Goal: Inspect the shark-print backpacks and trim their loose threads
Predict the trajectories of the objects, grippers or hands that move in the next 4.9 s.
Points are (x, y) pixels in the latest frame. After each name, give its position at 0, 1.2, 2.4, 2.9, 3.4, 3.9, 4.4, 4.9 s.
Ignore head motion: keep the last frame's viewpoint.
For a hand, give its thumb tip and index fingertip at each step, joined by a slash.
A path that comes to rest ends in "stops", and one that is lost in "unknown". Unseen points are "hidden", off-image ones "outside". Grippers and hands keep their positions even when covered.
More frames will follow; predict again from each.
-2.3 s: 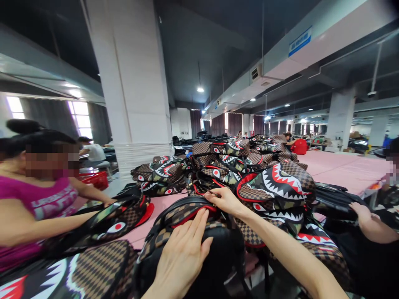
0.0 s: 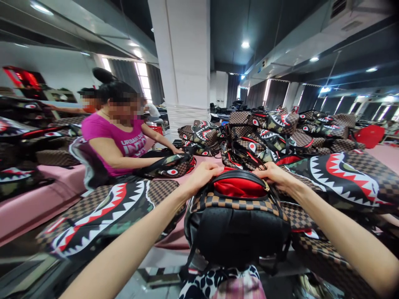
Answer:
checkered shark-print backpack: (237, 220) (241, 219) (249, 219) (242, 221) (239, 219) (243, 213) (242, 222) (234, 224)
small black thread snips: hidden (297, 207) (317, 212) (287, 218) (285, 210) (290, 209) (289, 215) hidden
left hand: (223, 169)/(221, 177) (252, 213)/(250, 206) unknown
right hand: (252, 174)/(262, 178) (284, 199)/(283, 211) (307, 215)/(299, 229) (268, 222)/(258, 208) (267, 212)/(260, 205) (270, 210)/(266, 201) (272, 217)/(271, 215) (247, 205)/(246, 200)

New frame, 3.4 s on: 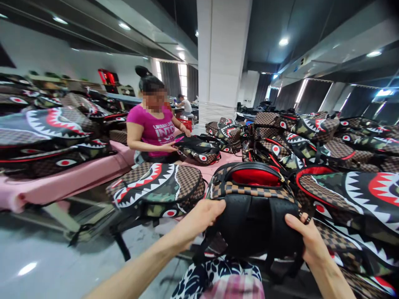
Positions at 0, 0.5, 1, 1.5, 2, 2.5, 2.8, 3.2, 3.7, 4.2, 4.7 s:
checkered shark-print backpack: (254, 214) (258, 211) (257, 218) (249, 218) (247, 214) (248, 213) (249, 211) (249, 210) (248, 209) (248, 209) (256, 208)
left hand: (227, 203)/(228, 222) (250, 215)/(245, 218) (245, 220)/(249, 210) (243, 219)/(247, 213) (242, 217)/(247, 213) (242, 216)/(247, 212) (242, 215)/(248, 209) (243, 214)/(248, 206) (243, 214)/(249, 204) (237, 208)/(230, 207) (247, 192)/(248, 193)
right hand: (285, 216)/(278, 208) (288, 215)/(285, 206) (290, 222)/(288, 221) (265, 203)/(264, 198) (265, 203)/(263, 200) (263, 200)/(263, 197) (268, 198)/(266, 194) (268, 197)/(261, 194) (269, 198)/(258, 195) (269, 199)/(265, 195) (266, 195)/(264, 191)

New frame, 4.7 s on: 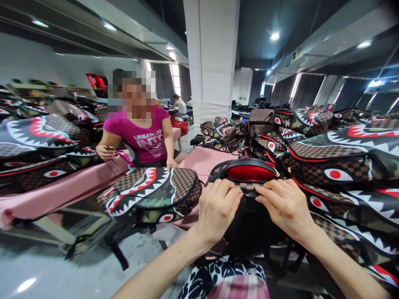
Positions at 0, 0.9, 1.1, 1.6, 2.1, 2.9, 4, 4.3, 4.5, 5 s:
checkered shark-print backpack: (248, 209) (251, 217) (251, 222) (228, 261) (228, 230) (229, 230) (230, 235) stops
small black thread snips: hidden (306, 207) (303, 244) (275, 196) (255, 211) hidden (268, 258) (268, 259) (265, 258) (269, 259)
left hand: (239, 193)/(240, 193) (228, 207)/(222, 223) (234, 215)/(231, 226) (223, 184)/(230, 188) (220, 202)/(226, 204) (213, 223)/(220, 229) (194, 246)/(206, 253) (193, 247)/(206, 253) (193, 248)/(205, 254) (196, 247)/(204, 255)
right hand: (259, 194)/(256, 190) (295, 203)/(292, 205) (292, 234)/(290, 229) (263, 191)/(265, 199) (249, 210)/(250, 215) unknown

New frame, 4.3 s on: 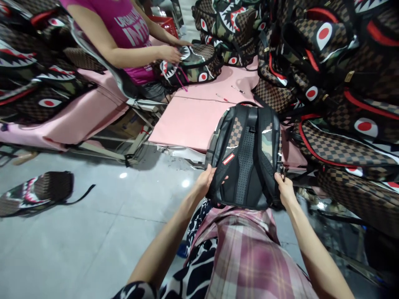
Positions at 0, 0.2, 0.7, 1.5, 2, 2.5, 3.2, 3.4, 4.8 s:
checkered shark-print backpack: (245, 158) (241, 157) (244, 157) (245, 156) (244, 152) (245, 143) (247, 130) (249, 126) (270, 183)
small black thread snips: (282, 175) (280, 175) (284, 176) (285, 178) (284, 170) (289, 133) (285, 129) (296, 128) (312, 135)
left hand: (209, 164)/(222, 169) (209, 165)/(221, 169) (213, 165)/(221, 170) (271, 176)/(266, 179) (269, 172)/(265, 177) (253, 86)/(254, 88) (266, 93)/(265, 99) (268, 83)/(264, 91) (306, 131)/(308, 112)
right hand: (273, 174)/(272, 177) (274, 174)/(271, 177) (276, 174)/(274, 179) (274, 177)/(271, 175) (275, 170)/(273, 171) (280, 132)/(279, 136) (278, 129)/(277, 134) (286, 128)/(284, 130) (320, 132)/(310, 132)

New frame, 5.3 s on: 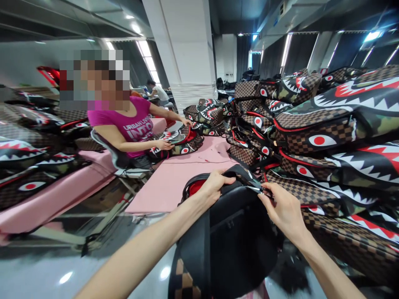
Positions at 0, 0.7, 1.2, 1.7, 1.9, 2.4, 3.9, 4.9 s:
checkered shark-print backpack: (224, 237) (229, 235) (228, 238) (228, 237) (228, 236) (227, 235) (228, 238) (233, 235)
small black thread snips: (262, 191) (255, 189) (255, 189) (255, 188) (254, 188) (254, 188) (254, 189) (284, 198)
left hand: (237, 182)/(238, 172) (243, 182)/(242, 172) (245, 183)/(244, 173) (244, 183)/(243, 172) (243, 182)/(243, 172) (243, 183)/(242, 173) (245, 183)/(243, 173) (255, 187)/(252, 188)
right hand: (262, 195)/(261, 186) (261, 189)/(258, 186) (263, 187)/(257, 186) (263, 189)/(259, 185) (261, 188)/(257, 186) (261, 189)/(257, 185) (262, 190)/(258, 188) (280, 213)/(266, 211)

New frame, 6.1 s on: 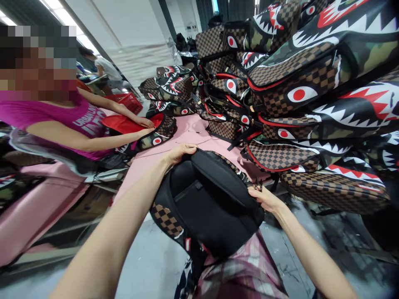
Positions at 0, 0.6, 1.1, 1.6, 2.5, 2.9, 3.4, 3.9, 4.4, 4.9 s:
checkered shark-print backpack: (210, 203) (215, 198) (209, 197) (208, 198) (207, 196) (204, 196) (199, 181) (196, 186) (209, 196) (201, 195)
small black thread snips: (257, 187) (248, 174) (240, 170) (246, 185) (222, 185) hidden hidden hidden hidden hidden
left hand: (199, 151)/(198, 153) (197, 159)/(195, 154) (226, 176)/(224, 181) (223, 172)/(218, 180) (199, 190)/(198, 187) (164, 173)/(155, 159) (163, 152)/(163, 155) (169, 159)/(174, 162) (162, 201)/(167, 209) (153, 186)/(156, 195)
right hand: (248, 192)/(251, 196) (238, 177)/(245, 182) (230, 173)/(234, 179) (238, 191)/(246, 195) (217, 190)/(220, 192) (231, 185)/(237, 179) unknown

